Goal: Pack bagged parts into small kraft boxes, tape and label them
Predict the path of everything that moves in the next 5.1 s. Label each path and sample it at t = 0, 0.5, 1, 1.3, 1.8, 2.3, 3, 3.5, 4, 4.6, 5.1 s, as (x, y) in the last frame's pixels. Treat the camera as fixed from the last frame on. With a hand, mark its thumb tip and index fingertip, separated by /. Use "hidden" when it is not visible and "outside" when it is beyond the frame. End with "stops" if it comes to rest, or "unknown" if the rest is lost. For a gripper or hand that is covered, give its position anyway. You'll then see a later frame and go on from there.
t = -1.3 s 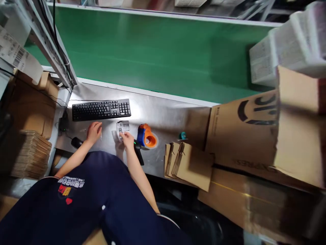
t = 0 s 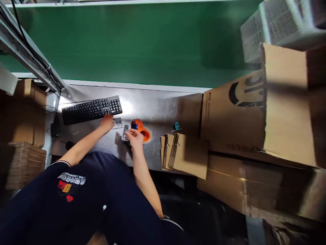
small labelled plastic bags of parts: (122, 129) (116, 130) (114, 135) (113, 129) (108, 133) (106, 131) (113, 140) (105, 138) (105, 136) (105, 132) (104, 128)
left hand: (115, 124)/(114, 121) (117, 129)/(114, 125) (114, 133)/(110, 128) (114, 134)/(113, 128) (108, 137)/(105, 135) (110, 131)/(107, 133) (93, 135)/(93, 134) (104, 137)/(104, 131) (101, 138)/(102, 134) (103, 135)/(100, 132) (102, 132)/(100, 127)
right hand: (125, 132)/(128, 131) (118, 127)/(120, 126) (116, 134)/(118, 132) (114, 132)/(112, 129) (108, 137)/(114, 128) (108, 140)/(106, 130) (112, 138)/(114, 138) (102, 137)/(104, 139) unknown

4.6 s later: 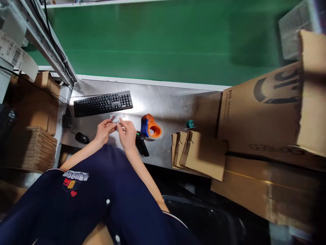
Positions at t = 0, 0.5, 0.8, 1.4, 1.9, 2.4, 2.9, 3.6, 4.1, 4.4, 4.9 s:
small labelled plastic bags of parts: (116, 122) (116, 118) (116, 120) (121, 120) (123, 125) (121, 126) (125, 113) stops
small kraft box: (206, 155) (206, 155) (206, 155) (206, 155) (206, 155) (206, 155) (206, 155) (144, 145) (118, 135) (117, 133) (124, 132)
left hand: (116, 123)/(112, 122) (114, 120)/(112, 117) (114, 119)/(113, 117) (121, 120)/(118, 120) (123, 126)/(117, 120) (124, 126)/(118, 126) (120, 119)/(121, 121) (122, 144)/(115, 124) (106, 128)/(102, 124) (103, 127)/(102, 124) (113, 138)/(113, 132)
right hand: (117, 123)/(117, 120) (117, 121)/(115, 119) (116, 121)/(116, 120) (117, 123)/(117, 123) (123, 125)/(124, 125) (121, 125)/(125, 127) (182, 150)/(205, 153) (164, 161)/(159, 152) (130, 133)/(139, 125) (127, 134)/(131, 119) (127, 132)/(138, 123)

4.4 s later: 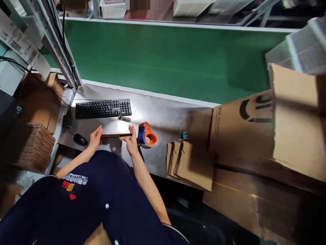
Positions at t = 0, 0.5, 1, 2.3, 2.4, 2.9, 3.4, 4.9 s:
orange and blue tape dispenser: (147, 135) (147, 135) (147, 135) (147, 135) (147, 135) (145, 131) (121, 142) (123, 145)
small kraft box: (115, 136) (122, 136) (113, 139) (113, 138) (112, 139) (116, 141) (113, 140) (115, 142)
left hand: (103, 129)/(102, 126) (111, 141)/(111, 135) (104, 133)/(104, 128) (105, 134)/(103, 129) (105, 134)/(103, 129) (110, 133)/(113, 129) (114, 133)/(115, 130) (109, 134)/(107, 135)
right hand: (125, 138)/(130, 125) (125, 136)/(136, 129) (126, 138)/(120, 133) (121, 139)/(124, 133) (122, 139)/(124, 133) (139, 135)/(141, 138) (119, 147)/(123, 150) (123, 150)/(130, 155)

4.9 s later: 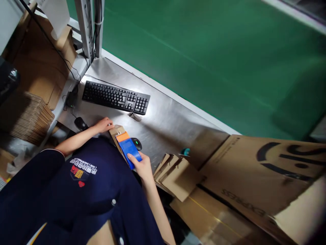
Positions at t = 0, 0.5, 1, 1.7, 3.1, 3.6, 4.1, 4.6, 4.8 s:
orange and blue tape dispenser: (128, 148) (128, 150) (138, 167) (136, 165) (133, 144) (141, 144) (149, 143) (165, 142) (162, 145)
small kraft box: (118, 136) (119, 135) (121, 138) (115, 127) (116, 122) (112, 126) stops
left hand: (113, 127)/(112, 126) (115, 134)/(121, 128) (114, 136)/(123, 127) (109, 139)/(121, 134) (120, 134)/(127, 136) (116, 135)/(124, 133) (116, 134)/(123, 134) (121, 140)/(124, 140) (122, 139)/(124, 135)
right hand: (127, 154)/(131, 159) (127, 153)/(130, 158) (134, 169)/(136, 172) (132, 165)/(133, 167) (126, 137)/(131, 137) unknown

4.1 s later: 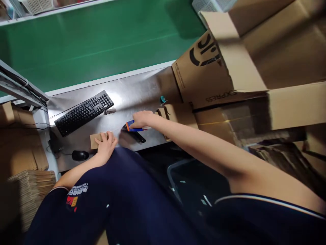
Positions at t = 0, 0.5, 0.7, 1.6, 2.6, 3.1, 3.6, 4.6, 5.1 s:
orange and blue tape dispenser: (133, 127) (144, 115) (145, 118) (146, 122) (146, 122) (146, 122) (145, 122) (121, 146) (118, 146)
small labelled plastic bags of parts: (110, 112) (110, 112) (110, 112) (110, 115) (110, 148) hidden hidden hidden hidden
small kraft box: (100, 141) (101, 140) (101, 139) (105, 140) (109, 147) (109, 145) (110, 144) stops
left hand: (110, 142)/(115, 137) (118, 142)/(121, 140) (118, 141)/(117, 137) (102, 150)/(94, 134) (105, 149)/(101, 138) (103, 147)/(102, 144) (104, 144)/(101, 139) (105, 136)/(108, 138) (101, 137)/(102, 140)
right hand: (127, 129)/(132, 124) (141, 119)/(146, 118) (140, 123)/(146, 120) (111, 115)/(110, 113) (114, 143)/(111, 136) (115, 144)/(114, 140) (143, 131)/(147, 126) (127, 155)/(129, 154) (122, 152)/(129, 153)

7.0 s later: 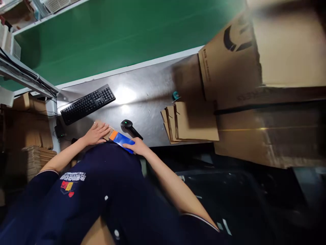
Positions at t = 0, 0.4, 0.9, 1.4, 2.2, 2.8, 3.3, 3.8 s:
orange and blue tape dispenser: (122, 140) (127, 144) (116, 136) (121, 137) (132, 108) hidden hidden hidden
white printed shipping label: outside outside outside outside outside outside outside (0, 94)
left hand: (104, 139)/(108, 128) (103, 142)/(109, 132) (104, 134)/(112, 132) (105, 135)/(112, 131) (105, 126)/(107, 124) (25, 94)/(26, 89) outside (44, 95)/(49, 97)
right hand: (122, 145)/(128, 148) (125, 146)/(132, 149) (110, 135)/(116, 133) (115, 132)/(119, 130) (128, 113)/(132, 110) unknown

